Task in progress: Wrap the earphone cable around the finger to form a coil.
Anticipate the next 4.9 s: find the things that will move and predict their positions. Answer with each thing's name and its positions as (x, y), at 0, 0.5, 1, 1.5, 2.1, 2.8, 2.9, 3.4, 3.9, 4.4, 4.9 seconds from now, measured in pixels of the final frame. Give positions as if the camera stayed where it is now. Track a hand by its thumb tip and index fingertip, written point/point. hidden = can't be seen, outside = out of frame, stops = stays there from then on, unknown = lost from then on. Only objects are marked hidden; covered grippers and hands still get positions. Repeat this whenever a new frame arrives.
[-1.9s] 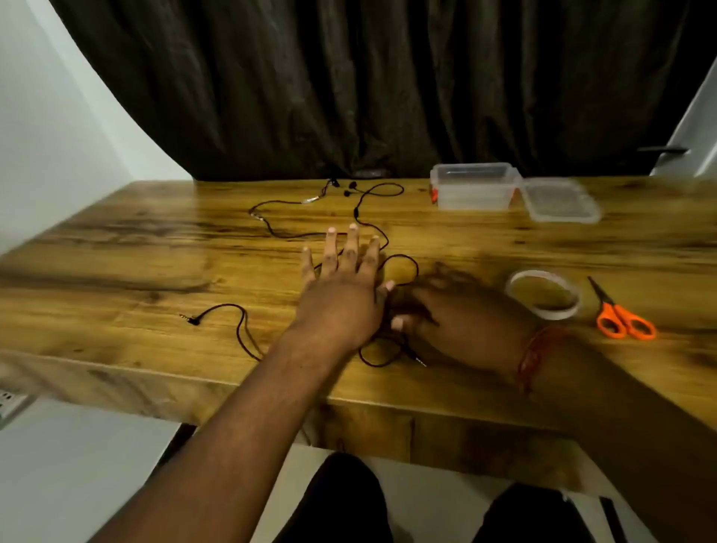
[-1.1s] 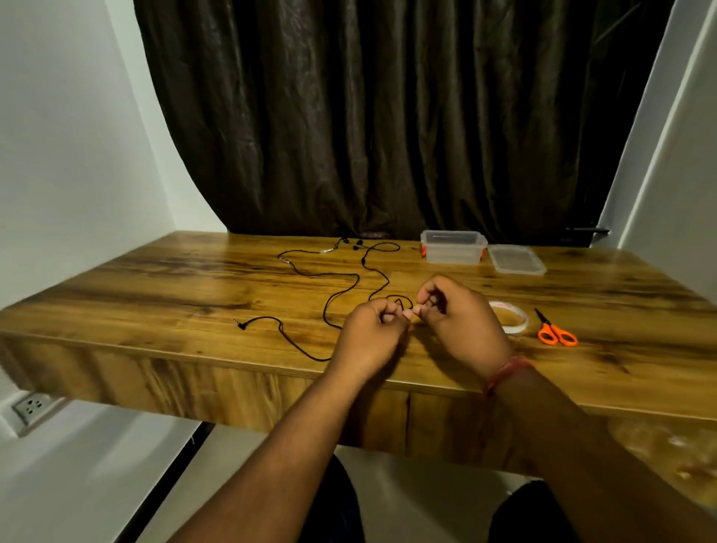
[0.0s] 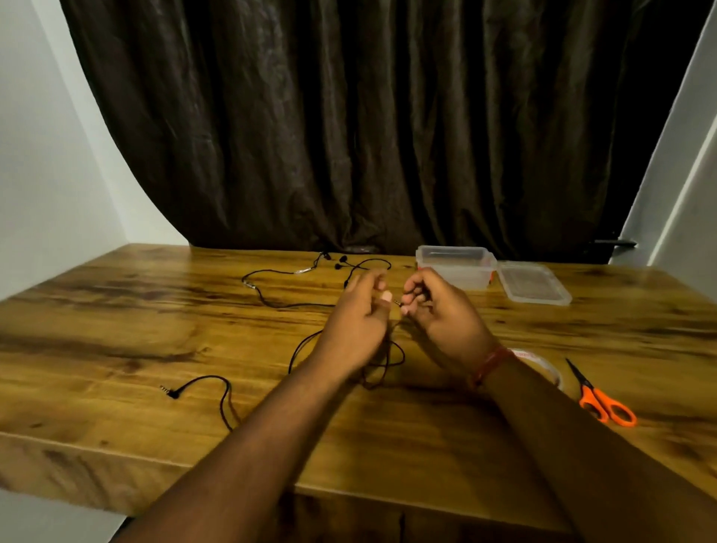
black wired earphones with straight plug: (392, 341) (398, 328) (394, 336) (390, 318) (396, 319) (390, 297) (383, 296) (406, 314) (386, 288) (406, 314) (387, 290)
left hand: (392, 295)/(396, 278) (392, 284)/(401, 298) (396, 287)/(409, 304) (389, 280)/(402, 275) (401, 297)/(414, 297) (386, 279)/(396, 270) (382, 276)/(393, 267) (407, 304)/(419, 309) (383, 277)/(392, 265) (405, 306)/(419, 309) (386, 280)/(394, 267)
right hand: (410, 308)/(402, 296) (423, 282)/(418, 282) (409, 286)/(400, 288) (397, 315)/(391, 314) (406, 297)/(406, 297) (388, 322)/(388, 329) (383, 327)/(386, 334) (425, 284)/(420, 288) (388, 326)/(385, 335) (424, 286)/(420, 286) (388, 322)/(391, 330)

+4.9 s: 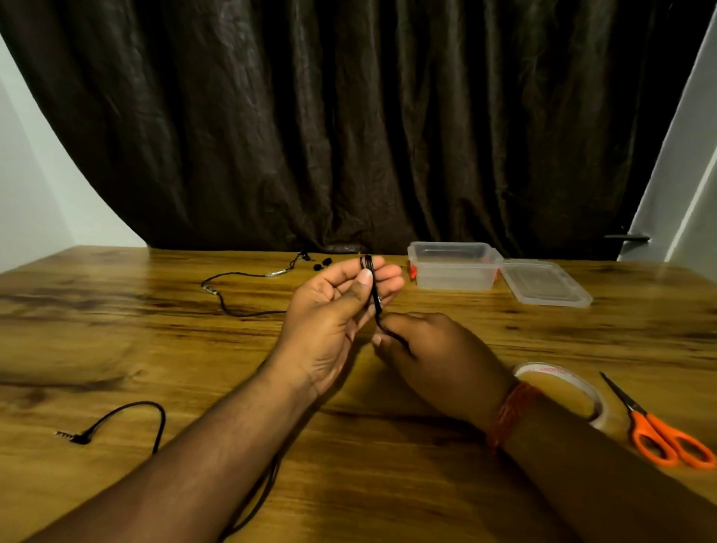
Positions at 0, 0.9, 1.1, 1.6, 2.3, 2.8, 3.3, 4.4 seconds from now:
black wired earphones with straight plug: (374, 291) (391, 304) (374, 287) (387, 307) (387, 298) (374, 285) (395, 325) (397, 325)
left hand: (372, 276)/(383, 260) (386, 291)/(406, 281) (368, 275)/(383, 259) (384, 299)/(402, 300) (382, 287)/(401, 276) (369, 275)/(383, 262) (390, 306)/(414, 318) (392, 310)/(415, 319)
right hand: (375, 333)/(379, 344) (407, 306)/(395, 308) (384, 322)/(378, 332) (398, 316)/(396, 316) (402, 308)/(390, 314) (373, 337)/(377, 345) (426, 280)/(413, 278) (422, 286)/(419, 288)

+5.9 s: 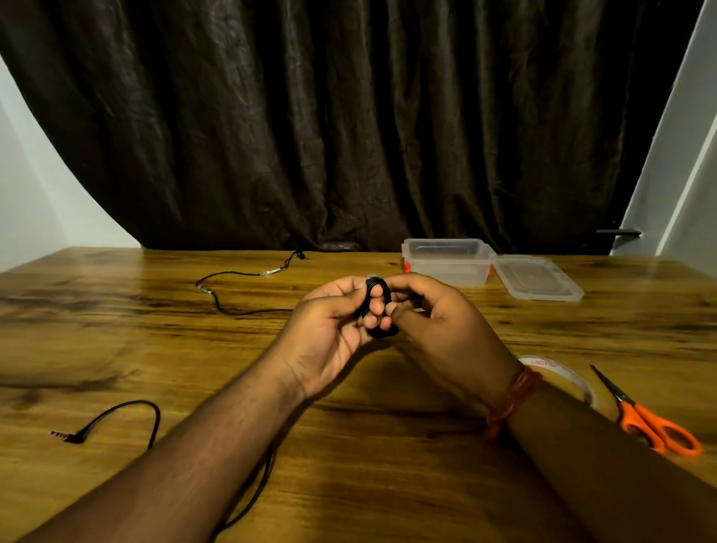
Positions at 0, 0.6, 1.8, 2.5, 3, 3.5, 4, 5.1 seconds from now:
black wired earphones with straight plug: (379, 307) (383, 307) (384, 308) (382, 311) (384, 315) (393, 320) (389, 328) (388, 330)
left hand: (368, 291)/(384, 290) (369, 285)/(388, 283) (366, 284)/(385, 283) (369, 284)/(387, 289) (372, 288)/(386, 298) (375, 286)/(388, 294) (382, 300)/(385, 302) (379, 301)/(382, 301)
right hand: (390, 306)/(373, 286) (394, 302)/(388, 284) (397, 299)/(392, 285) (394, 302)/(385, 288) (391, 298)/(380, 295) (393, 298)/(388, 302) (390, 305)/(380, 307) (387, 312)/(386, 300)

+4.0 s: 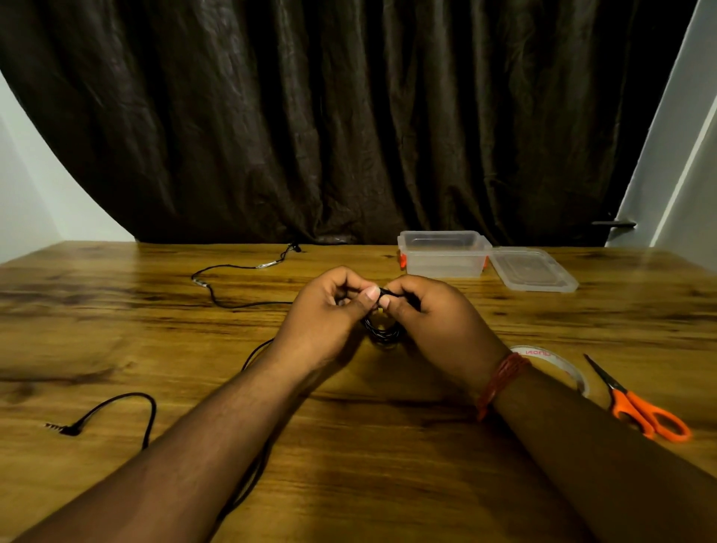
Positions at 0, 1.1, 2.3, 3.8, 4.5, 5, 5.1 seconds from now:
left hand: (377, 290)/(380, 292) (374, 292)/(378, 291) (375, 297)/(381, 292) (375, 287)/(377, 279) (371, 284)/(379, 274) (368, 288)/(370, 284) (374, 290)/(377, 290)
right hand: (386, 295)/(376, 298) (383, 302)/(381, 290) (378, 299)/(386, 294) (399, 278)/(398, 277) (403, 277)/(401, 275) (389, 286)/(389, 281) (387, 290)/(387, 285)

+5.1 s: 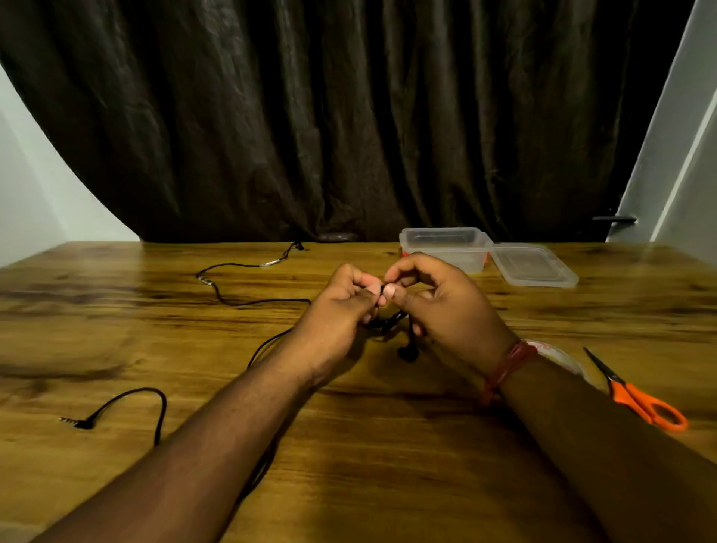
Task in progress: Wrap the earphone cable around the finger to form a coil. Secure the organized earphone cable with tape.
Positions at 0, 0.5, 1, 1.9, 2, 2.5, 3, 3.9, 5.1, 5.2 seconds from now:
black wired earphones with straight plug: (387, 318) (387, 310) (393, 316) (397, 318) (383, 313) (371, 305) (368, 303) stops
roll of clear tape: (549, 365) (549, 365) (549, 365) (521, 373) (470, 335) (405, 307) (416, 306) stops
left hand: (377, 286)/(380, 286) (378, 284)/(381, 285) (379, 293)/(395, 290) (411, 320)/(409, 313) (406, 310)/(401, 302) (389, 299)/(386, 295) (387, 301)/(384, 303) (394, 307)/(391, 296) (389, 306)/(389, 300) (387, 305)/(387, 298)
right hand: (389, 286)/(389, 281) (396, 280)/(397, 281) (397, 280)/(398, 280) (504, 380)/(513, 374) (478, 347)/(480, 345) (413, 323)/(411, 319) (420, 322)/(418, 317) (430, 313)/(419, 308) stops

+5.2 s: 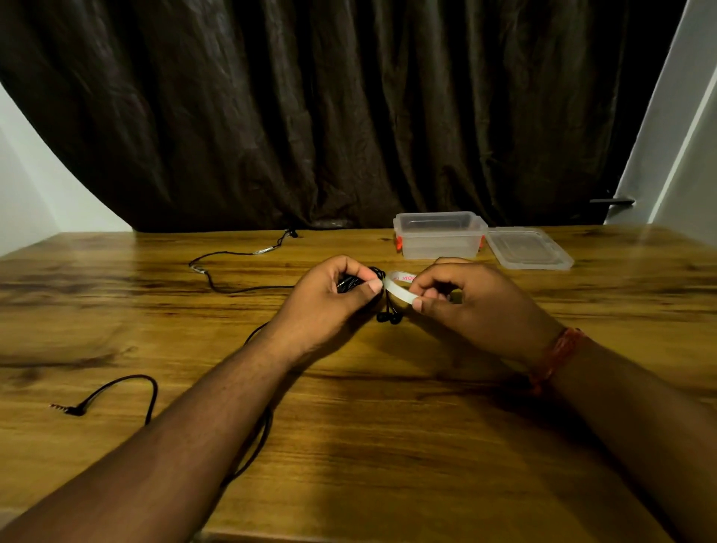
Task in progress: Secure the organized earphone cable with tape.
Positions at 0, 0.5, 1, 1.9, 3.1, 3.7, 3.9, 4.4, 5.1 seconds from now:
black wired earphones with straight plug: (358, 283) (352, 281) (356, 282) (337, 264) (341, 268) (343, 264) (345, 265) (331, 248) (361, 270)
roll of clear tape: (408, 289) (407, 288) (404, 292) (384, 304) (397, 308) (394, 305) (398, 306) (368, 312) (380, 322)
left hand: (378, 289)/(377, 282) (360, 266)/(366, 269) (388, 289)/(371, 288) (342, 257)/(349, 248) (340, 256)/(348, 253) (342, 254)/(350, 251) (341, 255)/(350, 252) (324, 236)/(332, 232) (353, 245)/(363, 241)
right hand: (417, 298)/(407, 294) (415, 299)/(406, 293) (413, 303)/(402, 296) (403, 314)/(399, 310) (410, 330)/(406, 327) (403, 323)/(396, 324) (404, 320)/(400, 327) (387, 315)/(379, 322) (453, 284)/(445, 270)

